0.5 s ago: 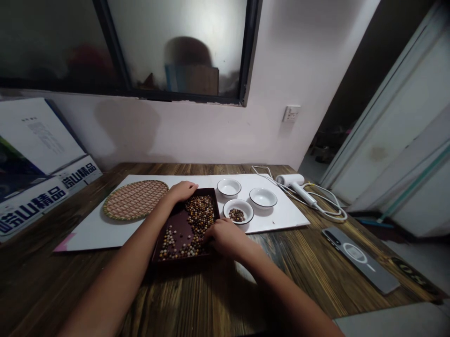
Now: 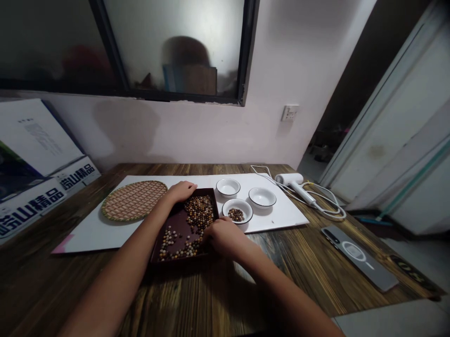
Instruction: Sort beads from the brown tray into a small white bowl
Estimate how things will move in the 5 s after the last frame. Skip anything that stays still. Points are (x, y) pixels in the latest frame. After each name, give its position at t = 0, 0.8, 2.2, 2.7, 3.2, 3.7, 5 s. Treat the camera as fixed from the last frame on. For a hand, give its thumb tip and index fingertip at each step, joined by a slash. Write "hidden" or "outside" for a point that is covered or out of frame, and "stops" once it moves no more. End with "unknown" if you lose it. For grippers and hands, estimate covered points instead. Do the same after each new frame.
small brown wooden beads: (205, 239) (206, 241) (217, 211) (204, 236) (211, 218) (200, 241) (204, 242)
right hand: (211, 239)/(206, 243) (214, 243)/(205, 248) (218, 214)/(214, 216) (211, 243)/(202, 246) (215, 220)/(209, 224) (204, 244)/(199, 242) (211, 243)/(203, 245)

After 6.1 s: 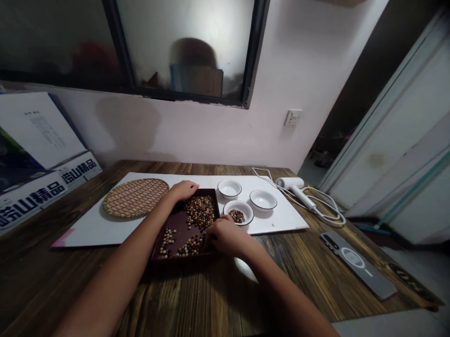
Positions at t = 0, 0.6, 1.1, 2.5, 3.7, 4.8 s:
small brown wooden beads: (207, 241) (213, 218) (204, 242) (207, 229) (219, 211) (229, 206)
right hand: (215, 241)/(207, 246) (219, 220)/(211, 225) (211, 243)/(204, 245) (212, 228)/(207, 235) (222, 214)/(215, 216) (225, 211)/(222, 209)

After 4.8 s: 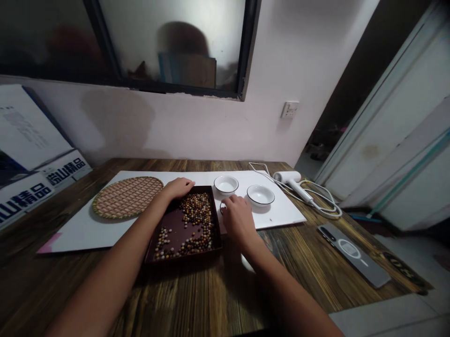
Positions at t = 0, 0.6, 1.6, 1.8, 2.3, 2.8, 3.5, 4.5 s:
small brown wooden beads: (225, 203) (205, 227) (200, 214) (208, 205) (203, 210) (199, 214) hidden (208, 214)
right hand: (222, 209)/(219, 207) (206, 226)/(202, 233) (206, 214)/(201, 220) (213, 207)/(210, 212) unknown

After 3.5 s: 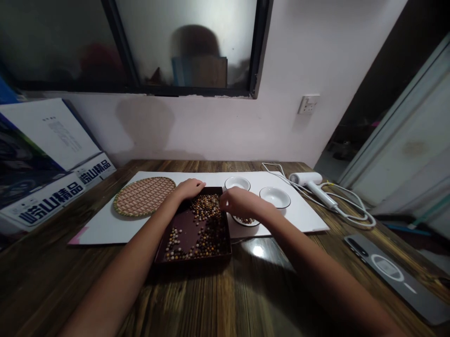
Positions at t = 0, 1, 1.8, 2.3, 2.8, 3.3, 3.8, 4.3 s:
small brown wooden beads: hidden (218, 216) (208, 229) (202, 236) (228, 206) (200, 237) (221, 209) (202, 236)

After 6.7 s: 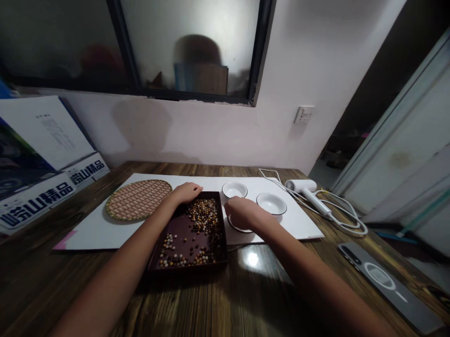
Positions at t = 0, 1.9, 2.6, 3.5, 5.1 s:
small brown wooden beads: (228, 213) (232, 214) (193, 224) (187, 257) (234, 211)
right hand: (230, 215)/(225, 216) (233, 213)/(230, 214) (189, 232)/(192, 215) (198, 257)/(184, 265) (237, 213)/(230, 213)

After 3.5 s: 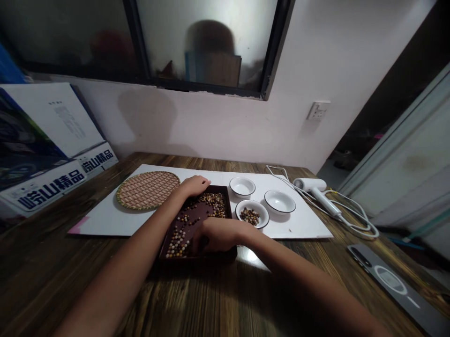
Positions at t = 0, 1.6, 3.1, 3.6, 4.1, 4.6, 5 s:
small brown wooden beads: (197, 249) (243, 206) hidden (210, 223) (210, 226) (209, 229) (237, 204)
right hand: (208, 249)/(194, 256) (246, 209)/(239, 208) unknown

